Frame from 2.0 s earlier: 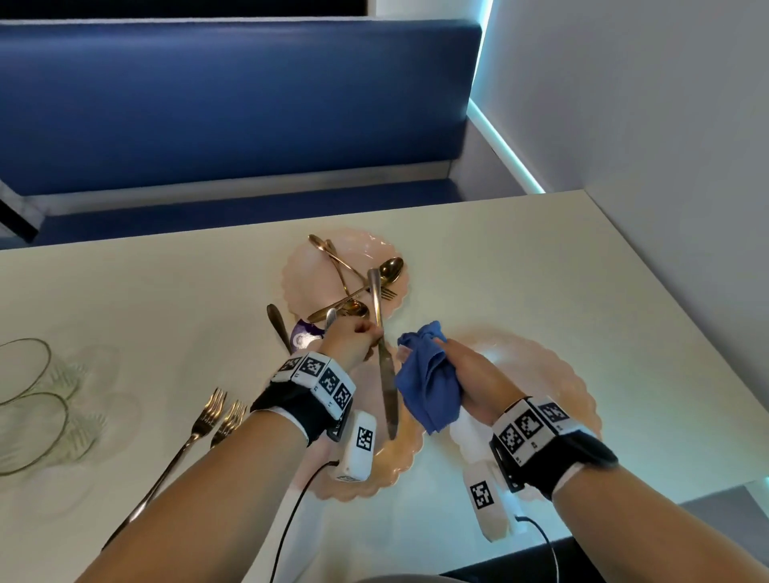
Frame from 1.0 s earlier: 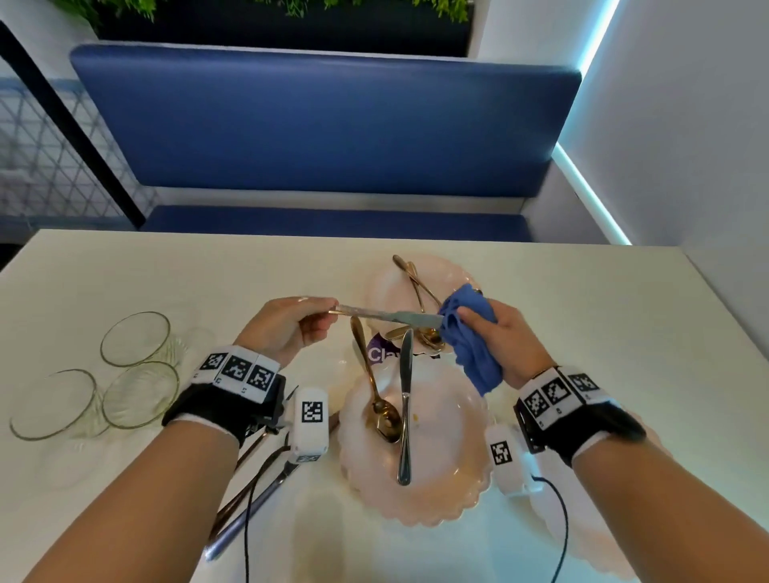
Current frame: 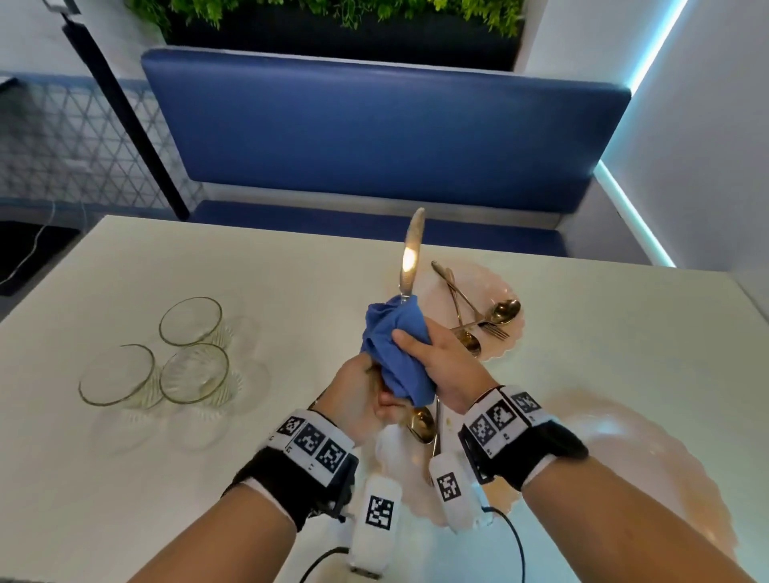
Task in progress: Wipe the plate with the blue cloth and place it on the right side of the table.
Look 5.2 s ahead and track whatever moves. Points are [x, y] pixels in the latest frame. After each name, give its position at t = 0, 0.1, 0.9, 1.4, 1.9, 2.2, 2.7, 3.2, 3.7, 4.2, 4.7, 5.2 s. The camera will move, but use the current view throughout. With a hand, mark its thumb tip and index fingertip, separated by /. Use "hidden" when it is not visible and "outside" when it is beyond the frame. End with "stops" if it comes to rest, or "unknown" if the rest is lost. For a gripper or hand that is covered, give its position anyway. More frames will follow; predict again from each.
blue cloth: [398, 346] [400, 349] [416, 385] [486, 340] [492, 388] [443, 390] [468, 366] [472, 309] [402, 366] [430, 393] [479, 350] [526, 395]
table knife: [406, 295] [394, 294] [272, 379] [313, 376] hidden hidden hidden [293, 413] stops
gold spoon: [419, 417] [419, 417] [419, 417] [419, 417] [418, 377] [442, 323] [433, 311] [453, 328] [395, 321] [288, 371] [304, 403] [320, 433]
table knife: [436, 433] [436, 433] [436, 433] [436, 433] [436, 433] [436, 433] [436, 433] [436, 433] [436, 433] [436, 433] [436, 433] [448, 409]
left hand: [394, 353]/[400, 365] [384, 354]/[403, 362] [276, 377]/[291, 385] [317, 383]/[319, 377] [396, 331]/[402, 338] [408, 299]/[414, 306] [385, 285]/[391, 270] [417, 356]/[434, 367] [388, 305]/[409, 309] [296, 340]/[309, 344] [328, 382]/[332, 370] [443, 441]/[428, 447]
right hand: [395, 328]/[389, 319] [390, 329]/[386, 320] [399, 361]/[392, 359] [488, 304]/[473, 305] [499, 355]/[478, 350] [427, 364]/[420, 355] [458, 340]/[460, 349] [487, 282]/[484, 294] [393, 332]/[392, 333] [413, 366]/[409, 375] [496, 315]/[466, 319] [544, 360]/[514, 368]

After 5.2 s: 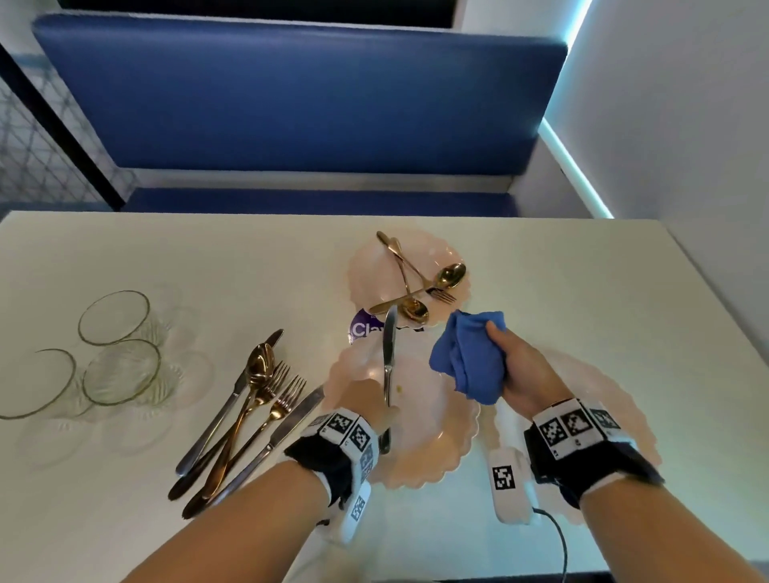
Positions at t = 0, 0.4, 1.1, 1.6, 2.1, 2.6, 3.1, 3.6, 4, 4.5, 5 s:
blue cloth: [470, 353] [439, 387] [408, 327] [378, 328] [357, 378] [377, 414] [438, 330] [423, 373] [322, 367] [360, 369] [507, 421]
table knife: [388, 375] [390, 374] [399, 340] [394, 302] [346, 310] [254, 314] [274, 392] [275, 401] stops
large pink scalloped plate: [402, 405] [402, 405] [402, 405] [402, 405] [402, 405] [402, 405] [402, 405] [390, 395] [368, 375] [393, 318] [508, 348]
left hand: [396, 407]/[382, 415] [385, 400]/[376, 409] [377, 378]/[385, 396] [365, 367]/[369, 375] [352, 311]/[372, 315] [271, 319]/[281, 315] [275, 387]/[271, 374] [329, 375]/[333, 377] [289, 341]/[308, 342] [322, 281]/[348, 291] [445, 281]/[463, 293]
right hand: [483, 318]/[459, 329] [444, 351]/[427, 350] [424, 298]/[410, 301] [391, 301]/[380, 298] [343, 346]/[342, 342] [356, 389]/[351, 391] [440, 295]/[427, 287] [422, 375]/[437, 337] [320, 407]/[303, 364] [360, 393]/[346, 353] [515, 401]/[503, 390]

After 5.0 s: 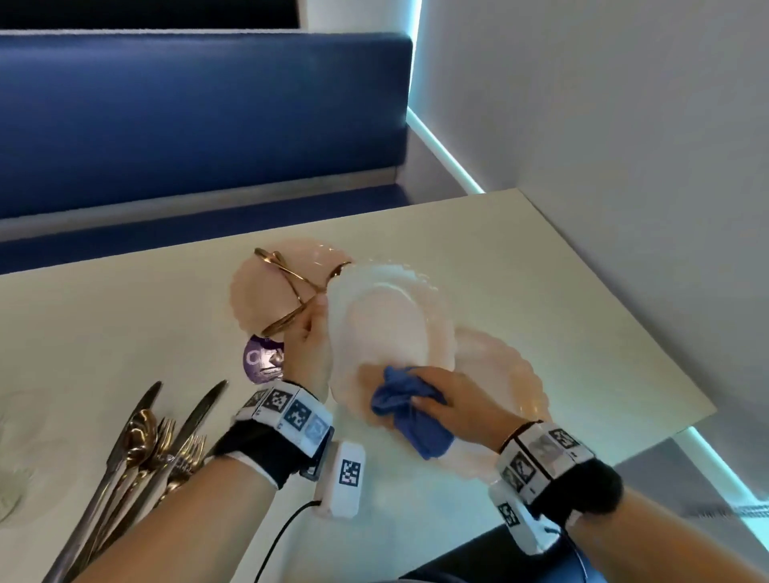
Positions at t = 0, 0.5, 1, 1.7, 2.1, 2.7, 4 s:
blue cloth: [411, 410] [496, 313] [430, 295] [315, 275] [301, 260] [242, 289] [349, 264]
large pink scalloped plate: [389, 343] [479, 402] [482, 396] stops
gold spoon: [306, 304] [306, 304] [319, 295] [292, 289] [257, 281] [232, 265] [224, 455]
left hand: [317, 291]/[340, 298] [417, 348]/[413, 362] [296, 318]/[278, 327] [292, 308]/[291, 314] [250, 313]/[249, 322] [230, 304]/[234, 291] [241, 453]/[242, 441]
right hand: [414, 388]/[403, 381] [522, 293]/[494, 295] [450, 275]/[429, 273] [302, 260]/[314, 265] [294, 241]/[304, 251] [219, 276]/[236, 270] [334, 247]/[337, 250]

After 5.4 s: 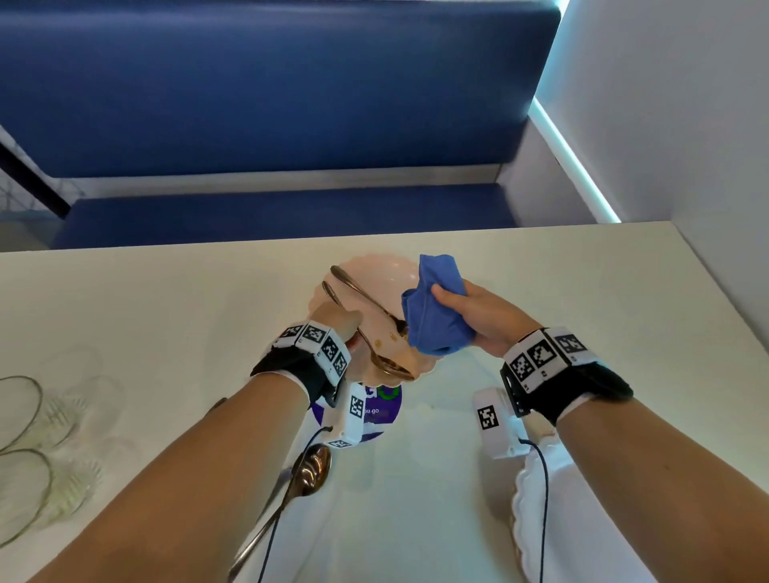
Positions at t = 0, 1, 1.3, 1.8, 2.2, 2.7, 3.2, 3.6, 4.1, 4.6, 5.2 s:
blue cloth: [435, 307] [430, 301] [462, 239] [344, 321] [273, 418] [266, 528] [384, 410] [495, 329] [506, 308] [437, 333] [460, 287]
gold spoon: [364, 338] [376, 276] [382, 309] [356, 316] [250, 384] [150, 436] [206, 505] hidden hidden hidden hidden
gold fork: [374, 303] [374, 303] [374, 303] [374, 303] [374, 303] [374, 303] [374, 303] [374, 303] [384, 311] [363, 306] [373, 327]
left hand: [361, 317]/[349, 312] [320, 237]/[317, 244] [336, 327]/[345, 358] [330, 368]/[333, 401] [243, 356]/[280, 361] [140, 392]/[154, 405] [224, 481]/[223, 479] [280, 371]/[281, 369] [366, 308]/[372, 292] [352, 320]/[351, 329] [352, 341]/[361, 362]
right hand: [430, 286]/[421, 286] [415, 289]/[424, 292] [461, 224]/[462, 230] [339, 312]/[336, 311] [253, 406]/[261, 398] [232, 519]/[261, 531] [375, 382]/[362, 369] [522, 295]/[500, 295] [527, 277]/[499, 274] [457, 307]/[433, 311] [460, 262]/[456, 282]

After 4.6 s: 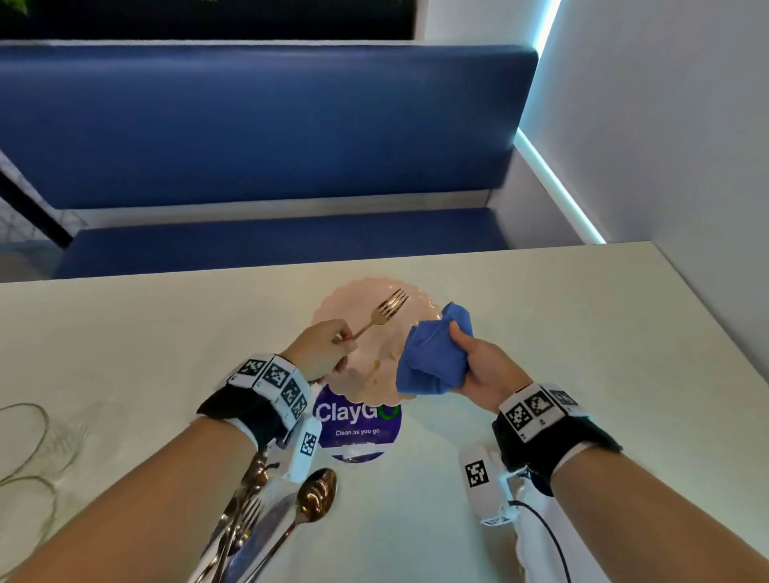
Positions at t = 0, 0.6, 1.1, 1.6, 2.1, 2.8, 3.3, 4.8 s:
blue cloth: [434, 352] [455, 308] [416, 321] [406, 288] [293, 386] [259, 533] [385, 418] [450, 301]
gold fork: [363, 328] [374, 346] [380, 374] [337, 363] [327, 346] [212, 451] [276, 509] hidden
small pink scalloped plate: [377, 340] [377, 340] [377, 340] [377, 340] [377, 340] [377, 340] [377, 340] [409, 331]
left hand: [352, 342]/[352, 351] [353, 362]/[362, 381] [354, 410]/[364, 431] [293, 415]/[302, 444] [280, 436]/[280, 446] [209, 431]/[211, 450] [282, 497]/[275, 482] [333, 309]/[354, 326]
right hand: [453, 327]/[430, 331] [454, 284]/[450, 303] [422, 303]/[405, 308] [395, 273]/[405, 268] [291, 381]/[283, 367] [230, 531]/[246, 535] [366, 397]/[362, 397] [459, 309]/[456, 280]

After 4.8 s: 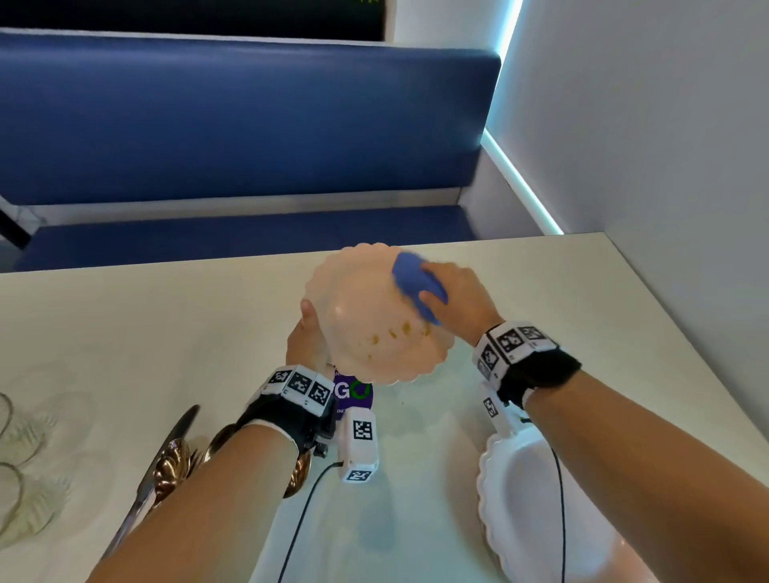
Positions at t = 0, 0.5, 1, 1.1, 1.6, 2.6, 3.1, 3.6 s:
blue cloth: [417, 284] [408, 356] [448, 427] [453, 415] [576, 474] [572, 475] hidden hidden
small pink scalloped plate: [379, 313] [430, 345] [468, 359] [497, 378] [576, 445] [581, 537] [581, 537] hidden
left hand: [304, 292]/[326, 310] [357, 300]/[384, 332] [391, 304]/[414, 333] [420, 314]/[450, 352] [494, 348]/[511, 394] [550, 417]/[552, 438] unknown
right hand: [424, 290]/[422, 264] [391, 387]/[375, 348] [445, 460]/[435, 410] [442, 446]/[431, 391] [584, 495]/[574, 465] [572, 471]/[588, 444] unknown

